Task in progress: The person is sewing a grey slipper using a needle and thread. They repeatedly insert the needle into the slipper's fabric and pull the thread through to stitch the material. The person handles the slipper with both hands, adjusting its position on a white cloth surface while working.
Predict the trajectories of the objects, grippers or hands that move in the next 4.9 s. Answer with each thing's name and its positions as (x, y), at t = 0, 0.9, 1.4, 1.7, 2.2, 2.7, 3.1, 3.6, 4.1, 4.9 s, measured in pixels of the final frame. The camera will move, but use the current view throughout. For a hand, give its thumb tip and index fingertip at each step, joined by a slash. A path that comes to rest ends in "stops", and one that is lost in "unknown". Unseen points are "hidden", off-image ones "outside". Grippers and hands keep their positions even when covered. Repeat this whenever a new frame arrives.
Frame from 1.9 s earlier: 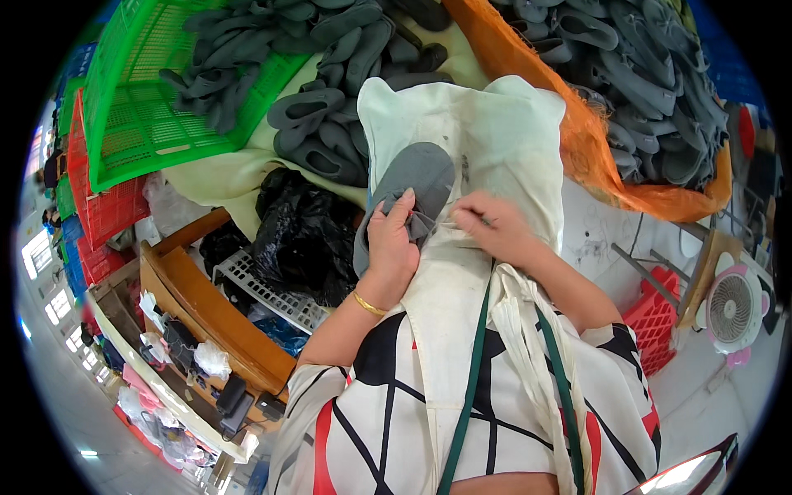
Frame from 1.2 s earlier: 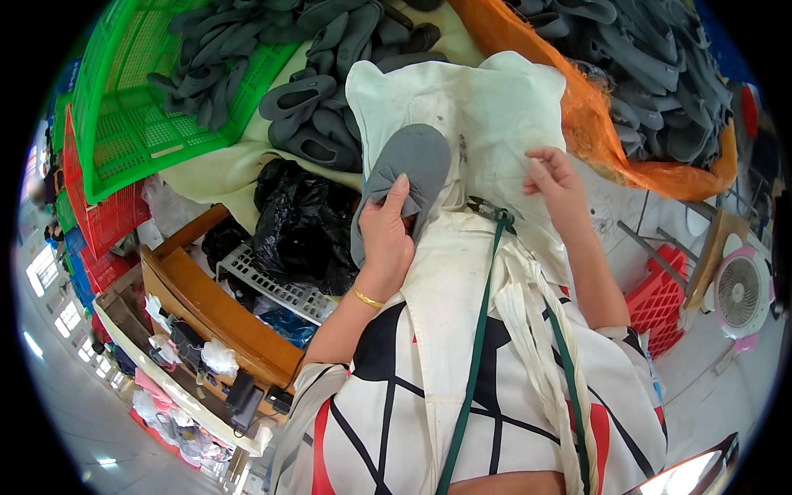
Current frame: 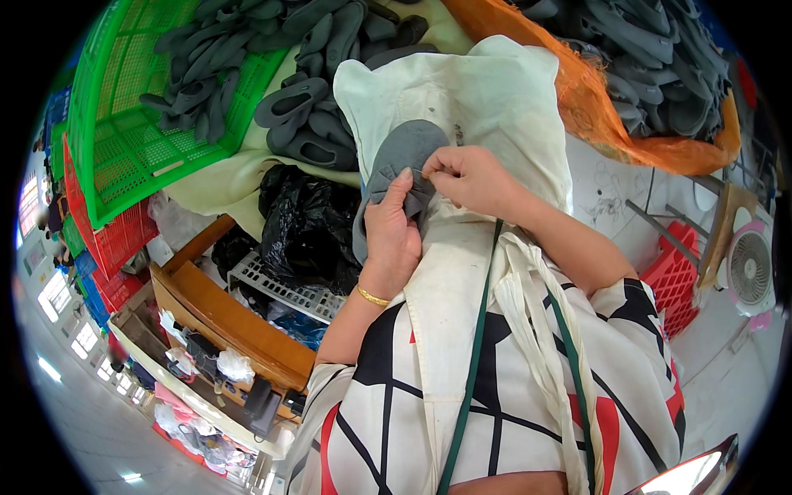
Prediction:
grey slipper with bow: (398, 181) (393, 182) (383, 165) (454, 132) (463, 159) stops
sewing needle with thread: (418, 171) (407, 165) (440, 122) (512, 127) (530, 127) (591, 134) (467, 184) (464, 184) (469, 188) (473, 195)
left hand: (403, 172)/(406, 167) (413, 177)/(416, 166) (431, 173)/(431, 169) (458, 162)/(454, 156) (455, 171)/(451, 166) (458, 183)/(456, 180) (446, 175)/(456, 178) (444, 176)/(454, 180) (456, 183)/(456, 180) (458, 179)/(461, 182)
right hand: (436, 179)/(432, 179) (423, 165)/(425, 162) (453, 120)/(453, 128) (518, 127)/(514, 136) (537, 126)/(532, 129) (593, 140)/(588, 137) (483, 194)/(474, 190) (481, 195)/(473, 189) (482, 197)/(475, 196) (484, 201)/(478, 200)

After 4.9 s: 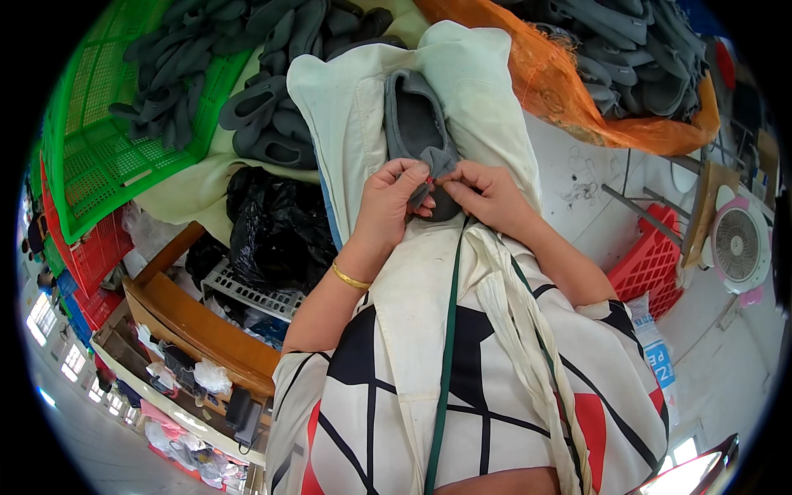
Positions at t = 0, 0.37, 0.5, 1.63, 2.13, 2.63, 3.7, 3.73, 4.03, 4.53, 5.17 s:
sewing needle with thread: (437, 182) (442, 183) (443, 181) (452, 182) (451, 184) (438, 176) (429, 212) (428, 208) (507, 148) (477, 142) (467, 155)
left hand: (420, 167)/(424, 169) (430, 175)/(428, 170) (432, 179)/(430, 172) (440, 182)/(436, 175) (441, 184)/(436, 179) (443, 184)/(441, 178) (436, 196)/(436, 185) (435, 197)/(435, 186) (438, 206)/(435, 195) (427, 203)/(428, 196) (427, 201)/(430, 195)
right hand: (449, 188)/(443, 188) (448, 187)/(444, 188) (448, 188)/(447, 191) (460, 186)/(447, 183) (453, 184)/(449, 185) (442, 175)/(445, 161) (448, 218)/(437, 210) (447, 213)/(439, 205) (514, 153)/(509, 169) (487, 147)/(479, 147) (481, 161)/(475, 152)

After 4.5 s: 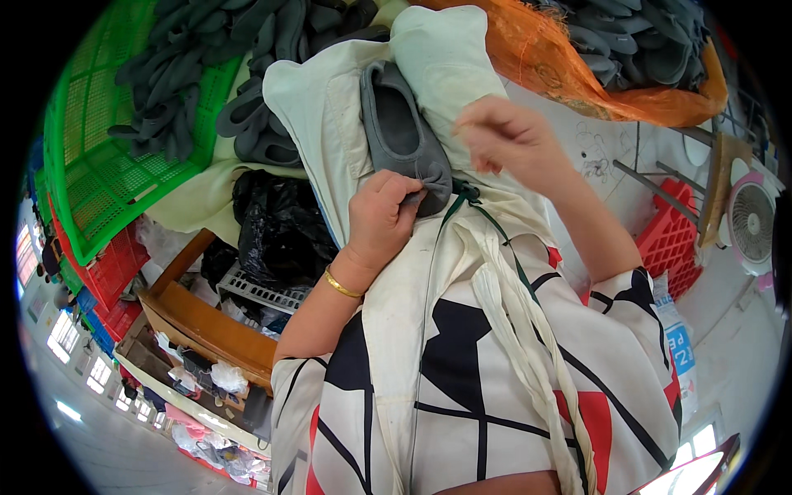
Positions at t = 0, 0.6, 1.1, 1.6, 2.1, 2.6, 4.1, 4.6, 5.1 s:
grey slipper with bow: (405, 136) (404, 135) (402, 134) (402, 135) (400, 135) (400, 136) (383, 157) (399, 144) (397, 143)
sewing needle with thread: (457, 127) (453, 142) (425, 164) (421, 168) (422, 169) (422, 169) (373, 127) (460, 47) (414, 181)
left hand: (418, 195)/(416, 188) (418, 192)/(418, 186) (415, 195)/(418, 186) (418, 195)/(419, 187) (420, 198)/(419, 187) (421, 198)/(421, 188) (401, 206)/(403, 195) (406, 198)/(404, 186) (404, 197)/(397, 187)
right hand: (468, 131)/(460, 132) (469, 146)/(462, 137) (443, 165)/(437, 162) (440, 167)/(434, 162) (434, 165)/(429, 161) (438, 166)/(430, 162) (375, 135)/(382, 141) (475, 53)/(461, 56) (431, 184)/(428, 179)

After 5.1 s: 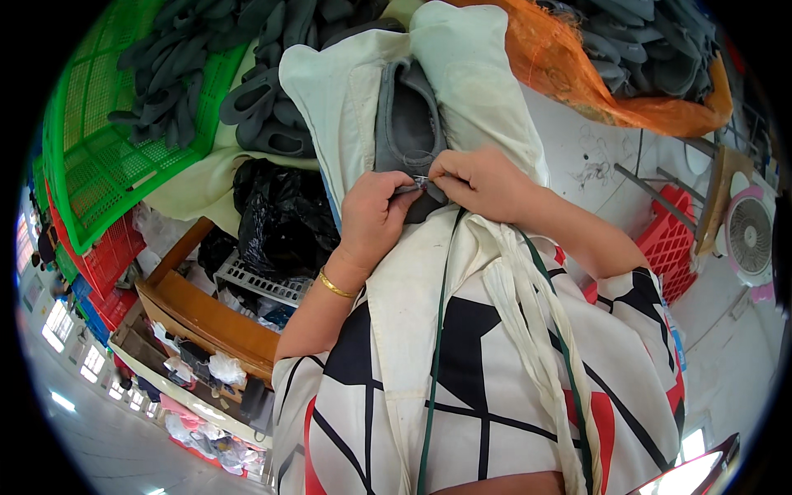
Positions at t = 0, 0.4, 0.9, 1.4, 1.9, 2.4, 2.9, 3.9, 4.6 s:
grey slipper with bow: (410, 139) (411, 138) (411, 137) (409, 135) (405, 132) (402, 130) (396, 143) (397, 149) (414, 151)
sewing needle with thread: (426, 178) (426, 185) (423, 185) (422, 180) (415, 174) (406, 172) (402, 139) (388, 95) (380, 14)
right hand: (442, 182)/(439, 176) (445, 195)/(440, 188) (441, 195)/(438, 187) (429, 186)/(437, 187) (415, 172)/(424, 174) (411, 174)/(418, 171) (408, 147)/(413, 139) (391, 97)/(394, 123) (385, 21)/(388, 39)

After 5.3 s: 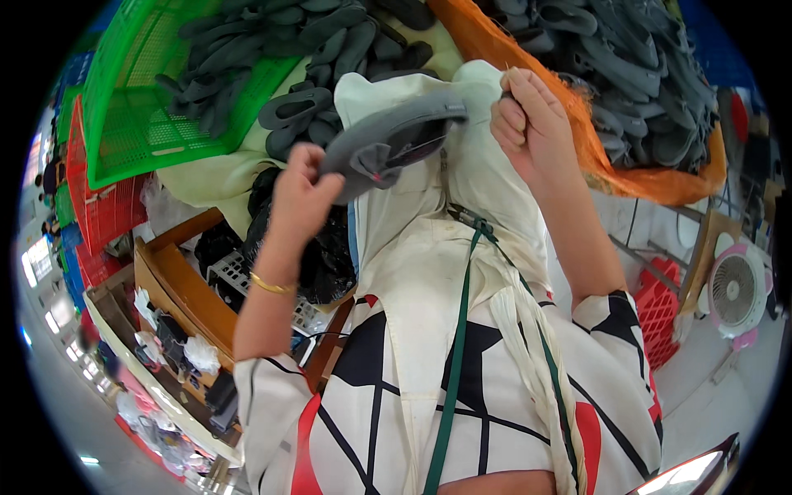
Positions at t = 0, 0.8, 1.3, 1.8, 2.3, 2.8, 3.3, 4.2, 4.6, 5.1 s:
grey slipper with bow: (386, 144) (398, 159) (390, 152) (394, 157) (389, 153) (392, 160) (399, 164) (401, 154) (399, 169) (400, 165)
sewing needle with thread: (506, 72) (408, 105) (386, 131) (388, 141) (430, 142) (395, 89) (438, 113) (375, 217) (390, 141) (412, 103)
left hand: (337, 177)/(333, 165) (383, 141)/(366, 156) (381, 150)/(369, 143) (385, 155)/(381, 151) (363, 128)/(367, 138) (367, 127)/(367, 136) (361, 131)/(363, 137) (388, 125)/(365, 129) (373, 130)/(363, 136) (369, 132)/(366, 141)
right hand: (517, 74)/(506, 85) (409, 120)/(413, 103) (398, 141)/(389, 125) (399, 145)/(394, 134) (435, 141)/(454, 136) (404, 84)/(394, 92) (442, 114)/(441, 126) (401, 228)/(383, 218) (400, 145)/(402, 149) (424, 116)/(421, 105)

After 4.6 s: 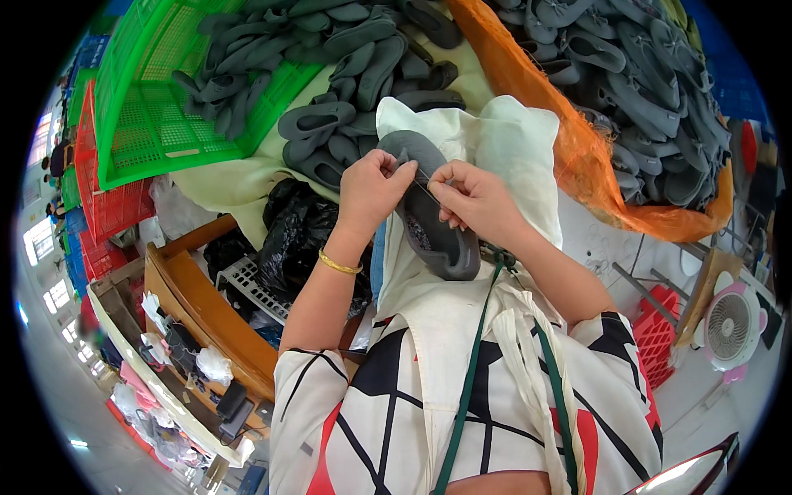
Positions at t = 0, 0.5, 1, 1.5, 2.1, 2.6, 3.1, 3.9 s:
sewing needle with thread: (424, 183) (454, 152) (484, 133) (517, 123) (527, 149) (428, 225) (422, 181) (420, 180)
right hand: (435, 188)/(435, 192) (463, 167)/(463, 158) (484, 137)/(481, 138) (522, 123)/(516, 128) (530, 154)/(530, 152) (436, 240)/(433, 238) (435, 190)/(435, 189) (428, 188)/(430, 184)

